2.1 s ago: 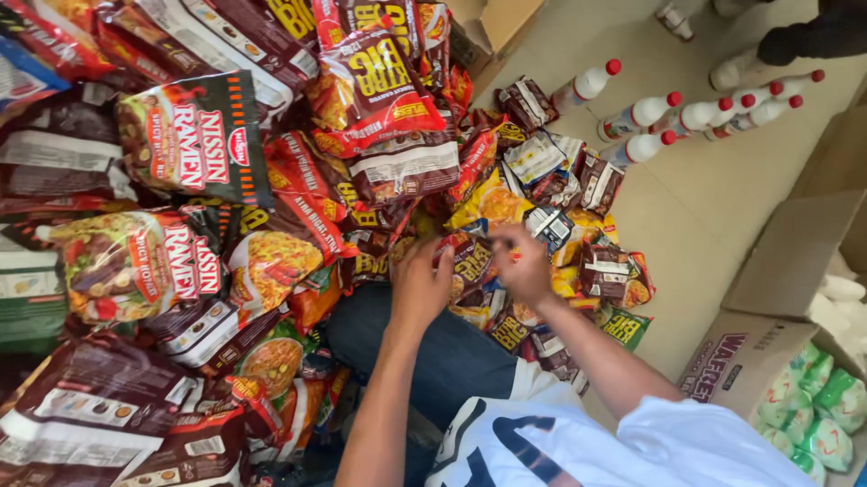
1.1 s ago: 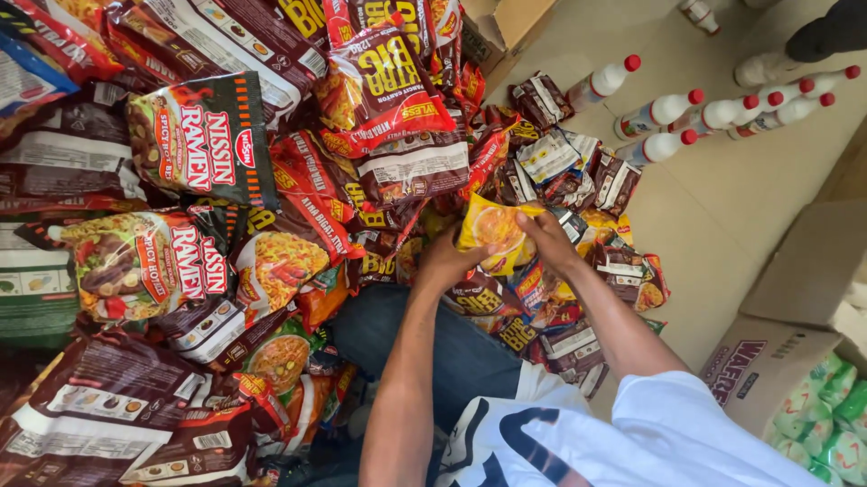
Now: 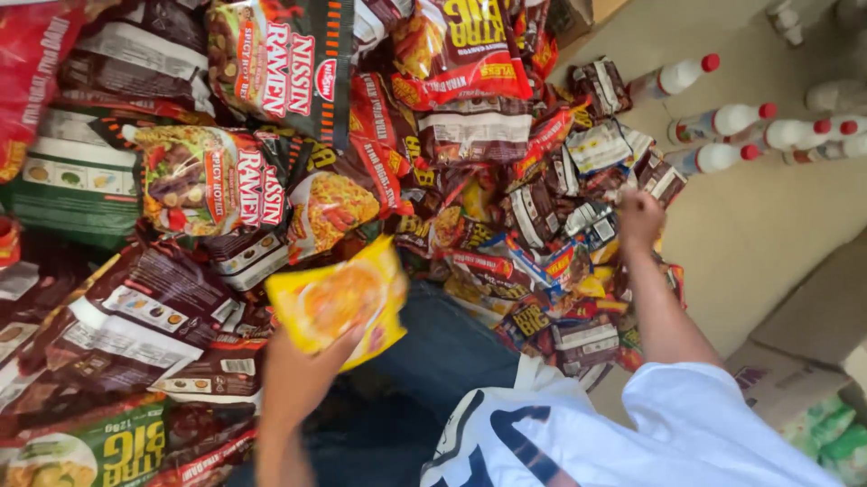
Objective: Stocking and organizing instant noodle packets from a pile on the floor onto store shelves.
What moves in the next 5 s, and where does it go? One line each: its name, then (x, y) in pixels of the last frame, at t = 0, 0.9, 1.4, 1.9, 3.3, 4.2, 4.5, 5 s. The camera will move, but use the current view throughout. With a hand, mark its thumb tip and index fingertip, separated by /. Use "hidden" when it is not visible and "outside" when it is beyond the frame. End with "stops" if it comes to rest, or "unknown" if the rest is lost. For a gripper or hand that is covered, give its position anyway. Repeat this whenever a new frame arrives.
yellow Lucky Me noodle packet: (337, 307) (320, 247) (393, 236) (408, 230) (343, 265) (256, 319) (291, 333) (241, 294)
yellow Lucky Me noodle packet: hidden (373, 240) (432, 222) (438, 217) (386, 210) (426, 245) stops
yellow Lucky Me noodle packet: (477, 300) (477, 300) (477, 300) (477, 300) (434, 239) hidden hidden hidden
left hand: (356, 331)/(342, 301) (341, 273)/(313, 246) (414, 262)/(397, 231) (413, 244)/(403, 221) (352, 280)/(328, 252) (211, 328)/(228, 309) (234, 307)/(251, 305) (142, 302)/(173, 284)
right hand: (624, 190)/(623, 192) (572, 229)/(582, 223) (551, 240)/(553, 237) (489, 303)/(492, 289) (438, 228)/(441, 214) (302, 290)/(295, 276) (301, 278)/(299, 283) (311, 305)/(304, 277)

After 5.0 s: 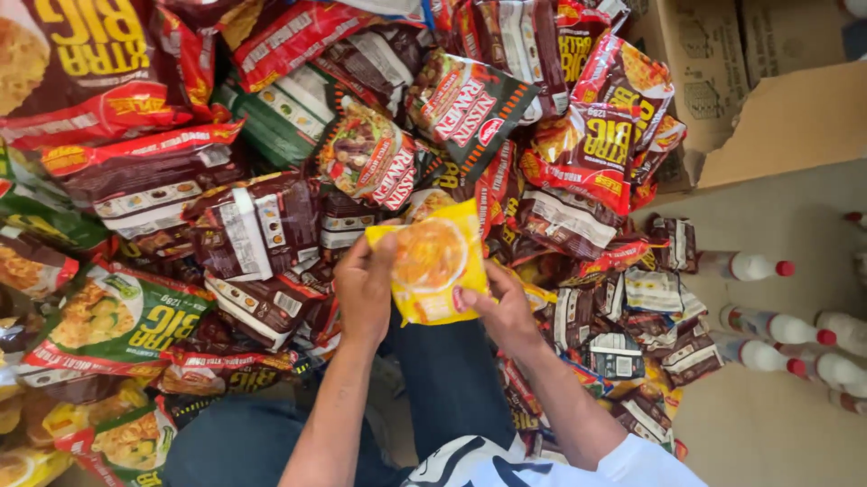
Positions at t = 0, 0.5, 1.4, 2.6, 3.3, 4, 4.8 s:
yellow Lucky Me noodle packet: (433, 262) (434, 244) (300, 266) outside outside outside outside
left hand: (386, 235)/(399, 232) (382, 240)/(397, 238) (156, 444)/(151, 375) outside outside outside outside
right hand: (465, 295)/(458, 272) (475, 285)/(467, 253) (281, 411)/(278, 342) outside outside outside outside

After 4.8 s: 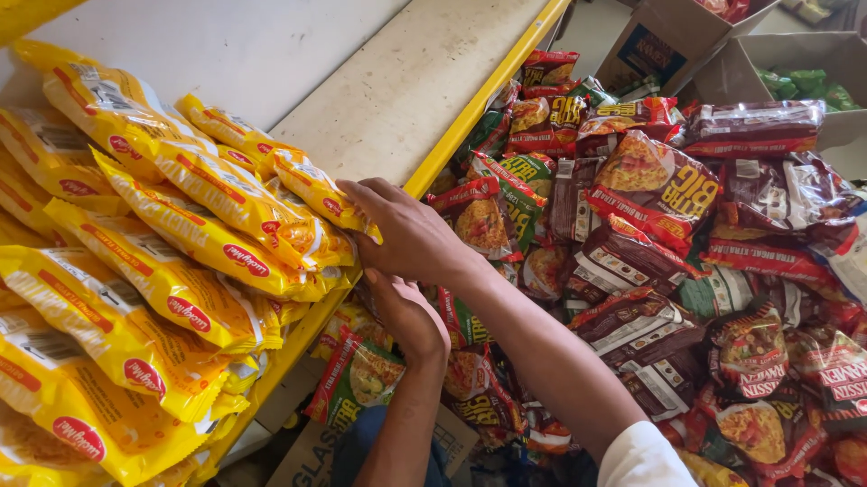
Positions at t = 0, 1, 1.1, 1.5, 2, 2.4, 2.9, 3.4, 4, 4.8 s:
yellow Lucky Me noodle packet: (322, 193) (305, 184) stops
yellow Lucky Me noodle packet: (711, 472) (711, 472) (711, 472) (711, 472) (711, 472) (721, 481) outside (697, 473) (690, 471) (701, 440)
left hand: (367, 273)/(368, 234) (392, 268)/(381, 232) (416, 266)/(403, 231) (573, 300)/(558, 267) (741, 410)/(725, 378) (774, 473)/(788, 445) outside/(767, 464) (772, 443)/(764, 435) (773, 427)/(763, 409) (756, 410)/(747, 411)
right hand: (351, 241)/(339, 181) (400, 242)/(393, 178) (424, 240)/(423, 179) (589, 291)/(609, 249) (751, 415)/(773, 381) outside/(816, 472) outside outside/(762, 479) outside/(762, 477) (836, 480)/(798, 451)

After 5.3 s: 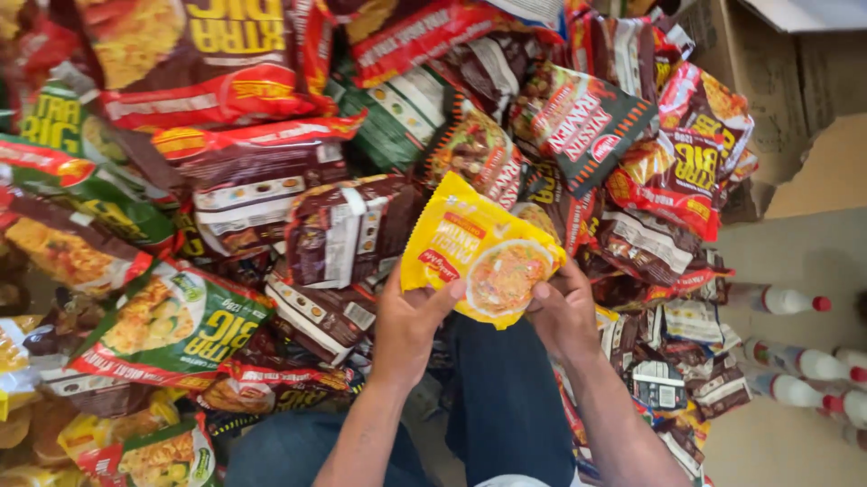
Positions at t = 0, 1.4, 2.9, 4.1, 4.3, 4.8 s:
yellow Lucky Me noodle packet: (481, 253) outside outside outside outside outside
left hand: (460, 282)/(449, 251) outside outside outside outside outside
right hand: (540, 286)/(536, 256) outside outside outside outside outside

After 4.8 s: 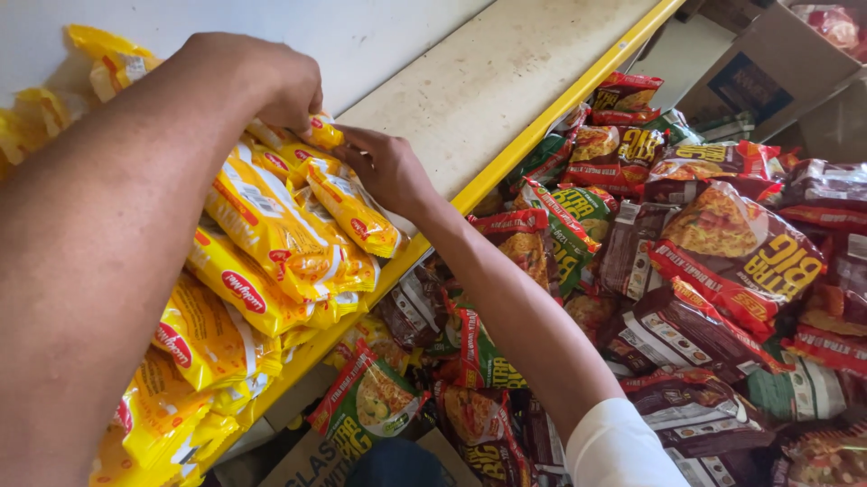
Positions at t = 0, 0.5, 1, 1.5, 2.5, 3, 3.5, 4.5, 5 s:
yellow Lucky Me noodle packet: (314, 130) (341, 148) (341, 148) (341, 148) hidden hidden hidden hidden hidden
left hand: (297, 135)/(308, 124) (330, 128)/(329, 87) (496, 268)/(492, 211) (706, 451)/(703, 356) outside outside outside outside outside
right hand: (343, 151)/(332, 125) (372, 167)/(360, 139) (490, 256)/(473, 235) (665, 377)/(657, 348) outside outside outside outside outside

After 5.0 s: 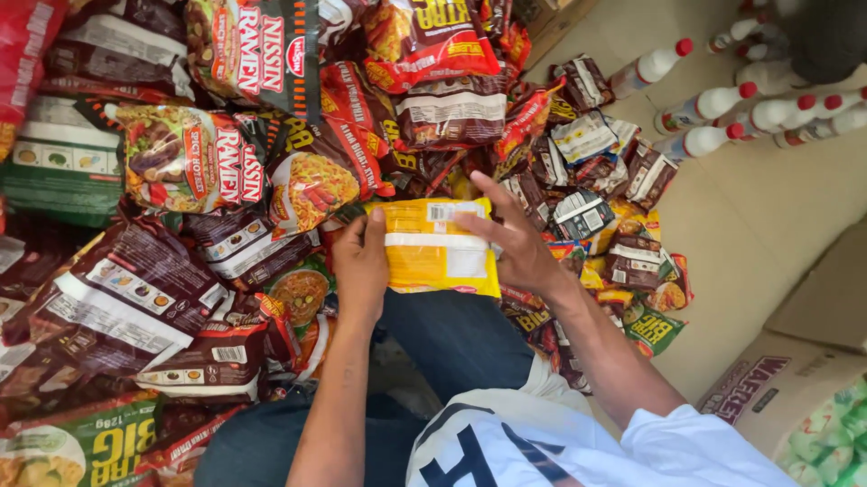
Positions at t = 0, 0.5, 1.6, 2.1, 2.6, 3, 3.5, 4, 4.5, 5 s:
yellow Lucky Me noodle packet: (435, 246) (412, 253) (316, 265) (322, 269) (309, 289) (293, 351) (254, 470) outside outside outside
left hand: (377, 212)/(395, 223) (350, 289)/(324, 245) (246, 286)/(235, 265) (246, 302)/(258, 293) (262, 332)/(262, 313) (220, 398)/(237, 368) outside/(199, 473) outside outside outside
right hand: (462, 255)/(457, 216) (433, 260)/(418, 225) (390, 239)/(371, 216) (391, 233)/(379, 216) (366, 248)/(355, 230) (362, 304)/(354, 280) (334, 418)/(327, 379) outside/(243, 451) outside outside

